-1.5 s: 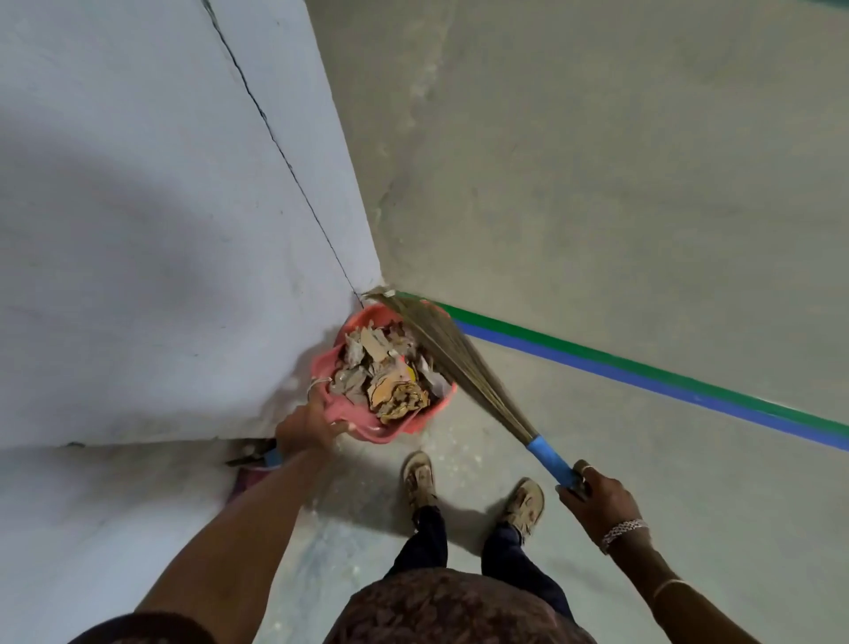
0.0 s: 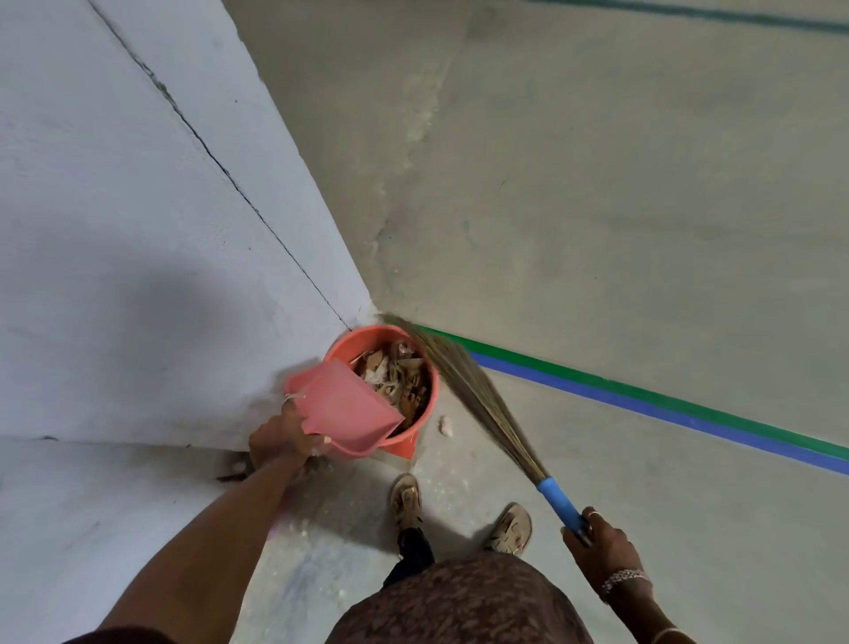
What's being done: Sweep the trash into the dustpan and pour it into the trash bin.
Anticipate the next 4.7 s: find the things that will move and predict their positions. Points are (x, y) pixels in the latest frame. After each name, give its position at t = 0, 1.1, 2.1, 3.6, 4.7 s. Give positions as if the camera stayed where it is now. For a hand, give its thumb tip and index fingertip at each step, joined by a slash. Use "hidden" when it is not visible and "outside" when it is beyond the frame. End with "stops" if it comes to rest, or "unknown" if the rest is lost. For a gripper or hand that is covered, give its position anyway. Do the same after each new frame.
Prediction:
pink dustpan: (342, 408) (405, 466) (435, 439) (626, 407) (842, 482)
grass broom with blue and steel handle: (537, 474) (493, 505) (500, 439) (731, 541) outside
left hand: (324, 433)/(298, 404) (379, 488)/(363, 447) (416, 462)/(394, 417) (596, 409)/(601, 371) (832, 485)/(802, 427)
right hand: (565, 537)/(581, 537) (496, 532)/(497, 543) (497, 468)/(502, 472) (702, 569)/(709, 578) outside

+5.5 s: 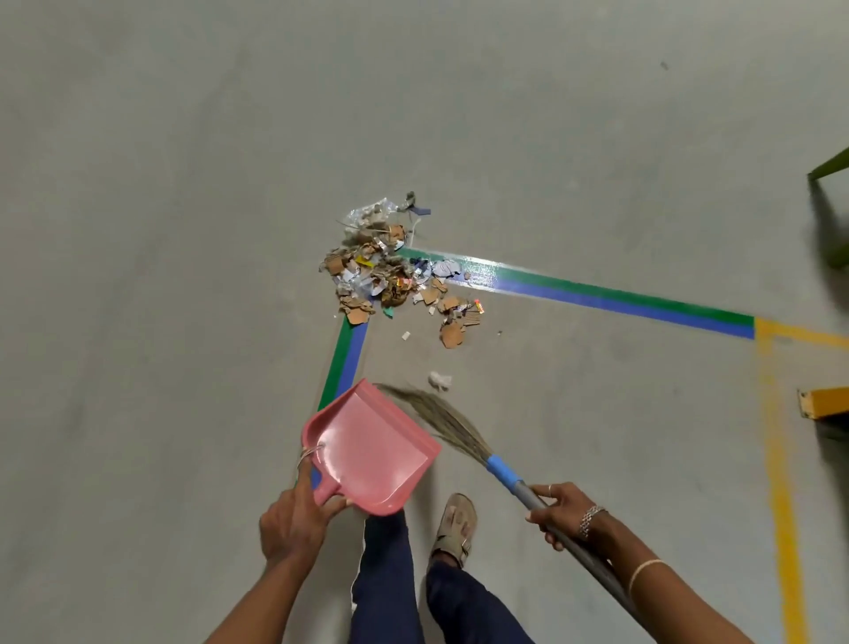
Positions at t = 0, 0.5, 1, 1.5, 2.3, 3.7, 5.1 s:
pink dustpan: (367, 449) (352, 404) (343, 365) (308, 359) (326, 347) (353, 297) (342, 304)
grass broom with blue and steel handle: (496, 465) (499, 371) (519, 377) (425, 332) (400, 323) (479, 256) (453, 328)
pile of paper, cardboard and plastic trash: (385, 268) (385, 268) (385, 268) (371, 250) (379, 241) (374, 229) (356, 258)
left hand: (353, 493)/(304, 454) (330, 437)/(291, 402) (317, 389)/(288, 353) (283, 382)/(254, 352) (309, 368)/(275, 345) (336, 313)/(301, 296) (335, 313)/(313, 304)
right hand: (532, 523)/(527, 496) (505, 428)/(517, 407) (510, 415)/(514, 421) (426, 379)/(430, 371) (416, 367)/(416, 363) (481, 281)/(495, 292) (478, 352)/(473, 339)

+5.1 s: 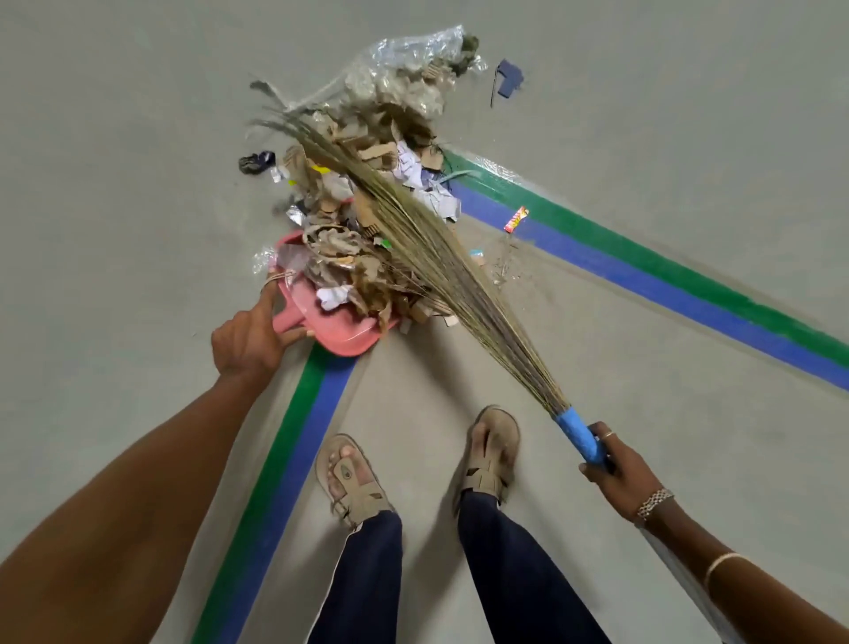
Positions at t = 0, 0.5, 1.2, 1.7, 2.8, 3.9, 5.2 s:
pink dustpan: (332, 299) (348, 298) (349, 315) (245, 417) hidden hidden outside
grass broom with blue and steel handle: (544, 392) (542, 338) (538, 418) (653, 509) outside outside outside
pile of paper, cardboard and plastic trash: (375, 173) (378, 156) (369, 138) (369, 138) (369, 138) (369, 138) hidden
bunch of cardboard and paper scraps: (356, 266) (374, 273) (357, 286) (310, 325) outside outside outside
left hand: (315, 326)/(271, 286) (332, 332)/(287, 297) (333, 358)/(278, 325) (238, 516)/(129, 456) unknown
right hand: (587, 470)/(584, 443) (594, 403)/(587, 368) (594, 490)/(580, 443) outside/(743, 590) outside outside outside

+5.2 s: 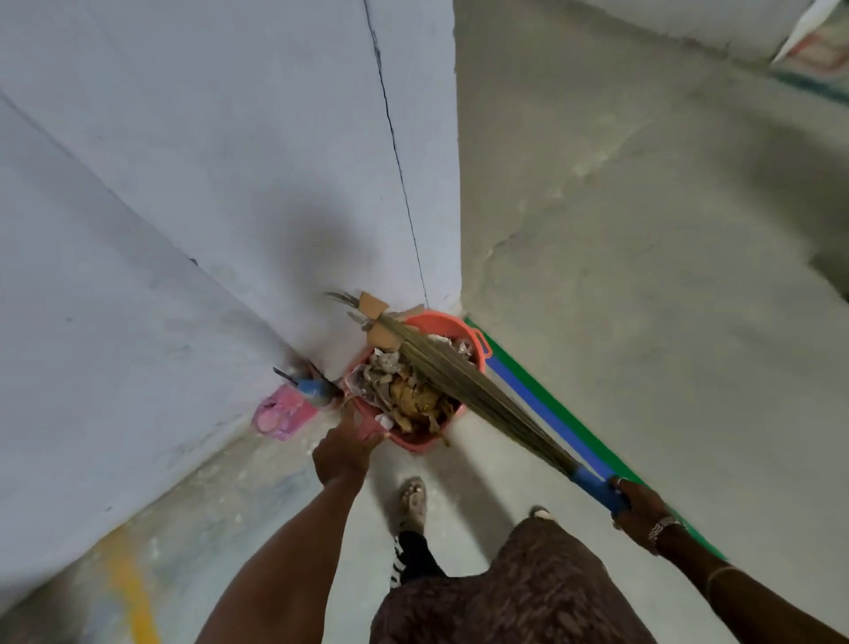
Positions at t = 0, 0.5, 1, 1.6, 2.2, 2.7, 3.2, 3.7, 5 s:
pink dustpan: (395, 396) (384, 365) (382, 359) (376, 364) (380, 360) (382, 363) (391, 363) (411, 413) (496, 448)
grass broom with blue and steel handle: (560, 462) (502, 459) (514, 465) (477, 490) (468, 489) (493, 503) (522, 503) (504, 488) (551, 486)
bunch of cardboard and paper scraps: (405, 385) (406, 378) (403, 378) (421, 373) (444, 365) stops
left hand: (386, 427)/(352, 401) (370, 385)/(351, 360) (365, 372)/(347, 353) (351, 358)/(348, 358) (359, 362)/(355, 355) (359, 370)/(355, 341) (363, 375)/(364, 343) (376, 419)/(379, 386) (469, 448)/(475, 422)
right hand: (625, 516)/(613, 496) (531, 521)/(538, 497) (532, 533)/(537, 514) (502, 561)/(505, 536) (494, 557)/(502, 526) (502, 581)/(519, 551) (521, 577)/(542, 559) (486, 517)/(499, 520) (530, 514)/(540, 510)

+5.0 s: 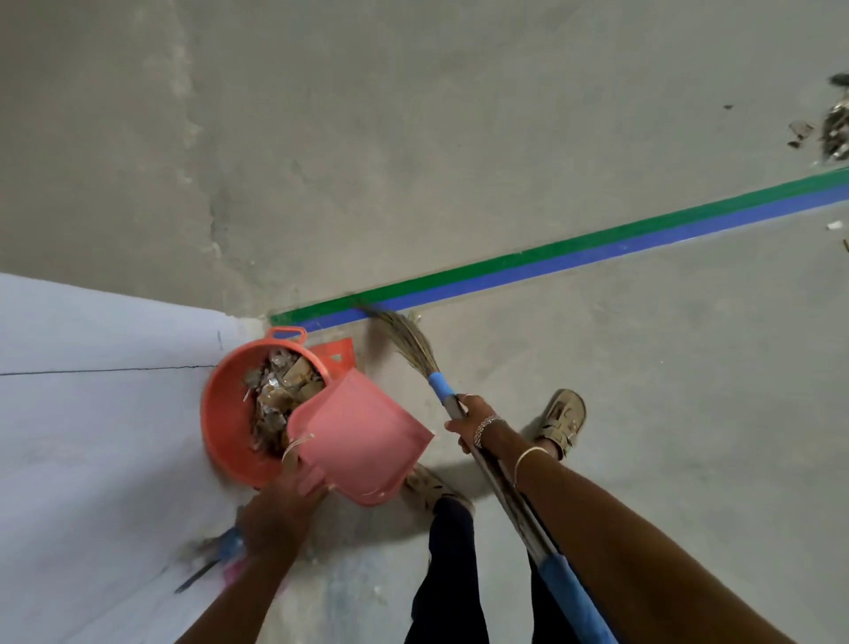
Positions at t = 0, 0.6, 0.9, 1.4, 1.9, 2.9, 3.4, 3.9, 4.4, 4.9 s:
pink dustpan: (356, 438) (466, 380) (522, 352) (594, 325) (740, 283) outside outside outside outside outside
grass broom with blue and steel handle: (439, 382) (724, 339) (775, 355) (760, 399) outside outside outside outside outside outside
pile of paper, cardboard and plastic trash: (836, 126) (836, 126) (836, 126) (836, 126) (836, 126) (836, 126) (836, 126) outside outside outside
left hand: (331, 477)/(311, 448) (440, 414)/(414, 371) (487, 382)/(468, 349) (563, 345)/(534, 296) (707, 295)/(684, 234) outside/(848, 116) outside outside outside outside
right hand: (450, 426)/(456, 407) (698, 383)/(713, 373) (774, 433)/(795, 396) (760, 459)/(769, 437) outside outside outside outside outside outside

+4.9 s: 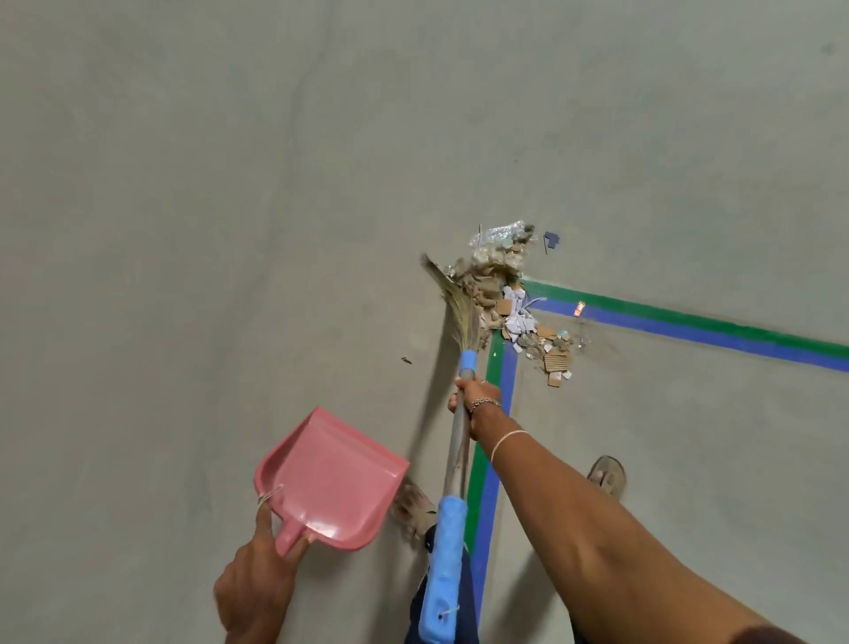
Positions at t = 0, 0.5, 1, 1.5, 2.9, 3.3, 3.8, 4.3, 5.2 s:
pink dustpan: (329, 479) (345, 461) (355, 465) (448, 438) (608, 407) (624, 413) (691, 459) (765, 537) (772, 541)
grass broom with blue and steel handle: (468, 360) (485, 388) (482, 420) (697, 403) (691, 215) (709, 259) (787, 333) outside outside
pile of paper, cardboard and plastic trash: (507, 299) (510, 293) (510, 302) (510, 302) (510, 302) (527, 308) (555, 316) stops
left hand: (317, 529)/(272, 493) (328, 495)/(287, 462) (337, 506)/(298, 474) (428, 471)/(396, 426) (613, 428)/(561, 412) (631, 438)/(581, 426) (703, 495)/(648, 475) (792, 587)/(727, 573) (796, 590)/(733, 578)
right hand: (454, 388)/(457, 386) (494, 439)/(492, 420) (488, 460)/(486, 457) (733, 472)/(719, 449) (717, 249)/(706, 241) (763, 269)/(727, 260) (836, 373)/(803, 357) outside outside

